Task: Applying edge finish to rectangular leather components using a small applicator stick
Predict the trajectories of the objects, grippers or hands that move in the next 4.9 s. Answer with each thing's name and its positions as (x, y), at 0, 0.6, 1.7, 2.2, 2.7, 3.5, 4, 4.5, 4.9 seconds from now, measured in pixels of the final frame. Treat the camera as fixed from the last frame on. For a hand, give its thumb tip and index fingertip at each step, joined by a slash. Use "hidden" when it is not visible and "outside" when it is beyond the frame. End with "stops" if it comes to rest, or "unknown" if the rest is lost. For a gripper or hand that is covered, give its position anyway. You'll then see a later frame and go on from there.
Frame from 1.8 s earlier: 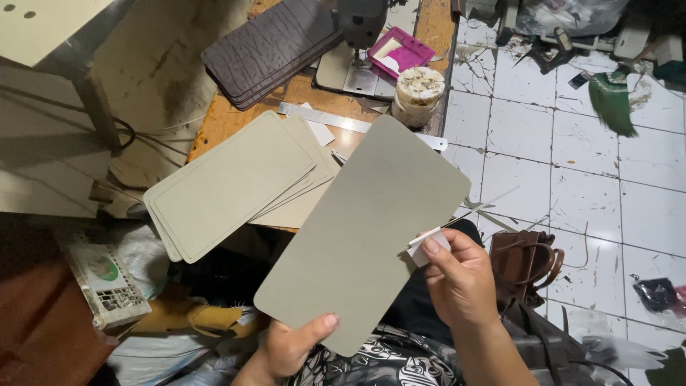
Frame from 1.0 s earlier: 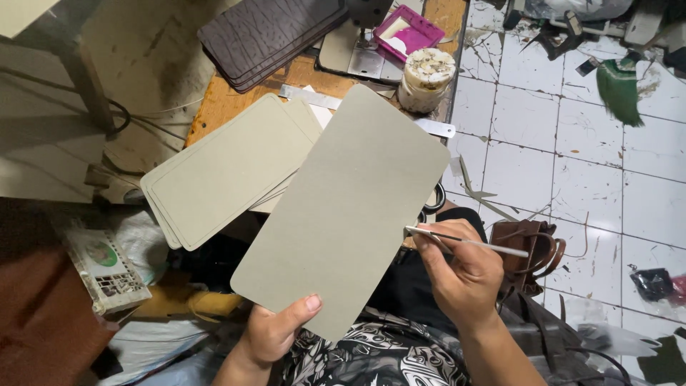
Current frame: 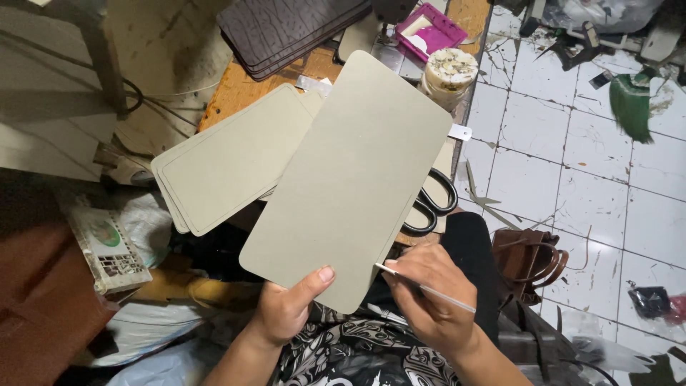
beige rounded rectangular leather panel: (347, 182) (344, 169) (325, 157) (320, 157) (310, 158) (302, 161) (301, 199) (276, 204) (278, 204)
thin applicator stick with small guide card: (426, 287) (425, 281) (416, 296) (420, 291) (426, 285) (452, 245) (461, 233) (484, 245) (465, 252)
left hand: (328, 272)/(330, 248) (334, 260)/(329, 229) (337, 247)/(326, 216) (341, 247)/(331, 221) (340, 248)/(328, 223) (347, 258)/(334, 231) (334, 292)/(332, 253) (325, 275)/(320, 246) (328, 276)/(325, 251)
right hand: (390, 274)/(391, 264) (387, 270)/(387, 262) (379, 281)/(380, 273) (381, 278)/(383, 270) (384, 278)/(385, 270) (396, 270)/(396, 267) (420, 262)/(423, 263) (428, 250)/(433, 243) (418, 250)/(420, 248)

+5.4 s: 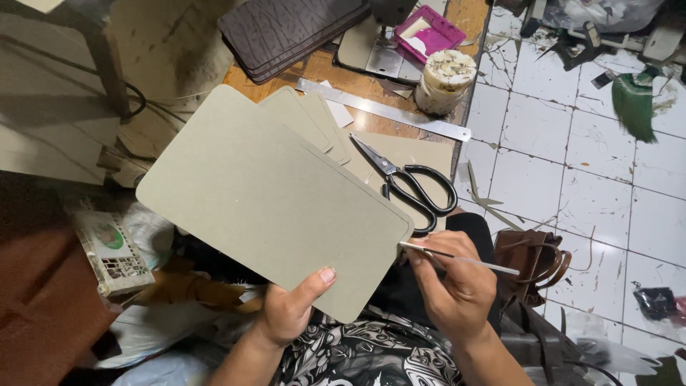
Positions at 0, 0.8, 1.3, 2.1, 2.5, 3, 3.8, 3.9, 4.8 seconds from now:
beige rounded rectangular leather panel: (275, 204) (271, 194) (263, 189) (246, 194) (238, 206) (264, 221) (336, 228) (334, 222) (327, 222)
thin applicator stick with small guide card: (459, 257) (435, 276) (418, 294) (414, 292) (416, 291) (446, 250) (528, 205) (546, 204) (520, 222)
left hand: (329, 274)/(328, 256) (335, 259)/(330, 237) (335, 252)/(329, 228) (336, 246)/(337, 243) (336, 246)/(329, 232) (350, 262)/(328, 301) (276, 282)/(273, 249) (275, 281)/(271, 247) (270, 282)/(269, 254)
right hand: (409, 256)/(413, 254) (390, 268)/(393, 262) (381, 280)/(380, 271) (375, 282)/(376, 275) (377, 281)/(379, 272) (400, 268)/(400, 262) (468, 226)/(470, 224) (479, 217)/(481, 214) (467, 215)/(472, 206)

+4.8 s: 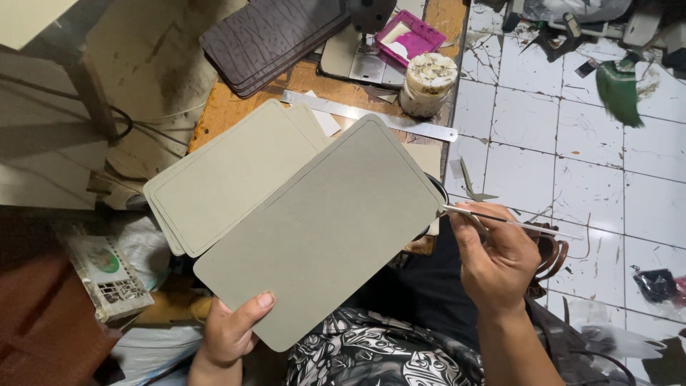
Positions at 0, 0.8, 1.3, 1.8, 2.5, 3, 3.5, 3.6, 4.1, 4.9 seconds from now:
beige rounded rectangular leather panel: (320, 233) (319, 233) (320, 231) (322, 229) (330, 217) (343, 205) (346, 195) (345, 193) (332, 187) (324, 179)
thin applicator stick with small guide card: (508, 222) (508, 227) (502, 221) (494, 226) (452, 262) (452, 263) (435, 270) (420, 279) (405, 277) (399, 285)
left hand: (266, 297)/(264, 269) (262, 297)/(254, 262) (265, 296)/(260, 264) (267, 295)/(259, 257) (282, 287)/(273, 250) (298, 277)/(288, 239) (310, 272)/(296, 232) (310, 270)/(295, 230) (310, 262)/(292, 224) (316, 254)/(296, 223)
right hand: (456, 218)/(460, 208) (458, 221)/(460, 211) (454, 219)/(458, 211) (442, 225)/(447, 219) (410, 253)/(413, 247) (404, 258)/(405, 252) (392, 266)/(394, 257) (385, 272)/(386, 264) (369, 276)/(369, 271) (362, 282)/(362, 276)

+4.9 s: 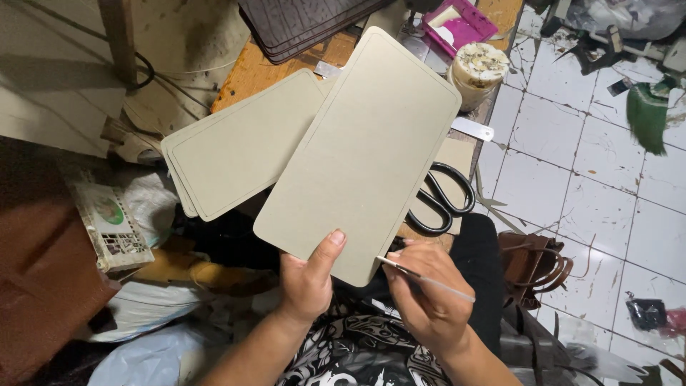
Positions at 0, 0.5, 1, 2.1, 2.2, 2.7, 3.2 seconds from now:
beige rounded rectangular leather panel: (357, 159) (351, 151) (367, 160) (325, 176) (326, 176) (326, 171) (319, 167)
thin applicator stick with small guide card: (426, 279) (450, 276) (473, 235) (467, 283) stops
left hand: (339, 236)/(320, 200) (337, 234)/(317, 199) (324, 255)/(314, 206) (314, 250)/(319, 219) (315, 249)/(319, 217) (318, 245)/(320, 212) (319, 242)/(319, 208)
right hand: (386, 270)/(388, 264) (394, 278)/(395, 268) (425, 261)/(426, 257) (432, 270)/(425, 266) (429, 271)/(423, 266) (431, 270)/(426, 265) (432, 264)/(431, 259)

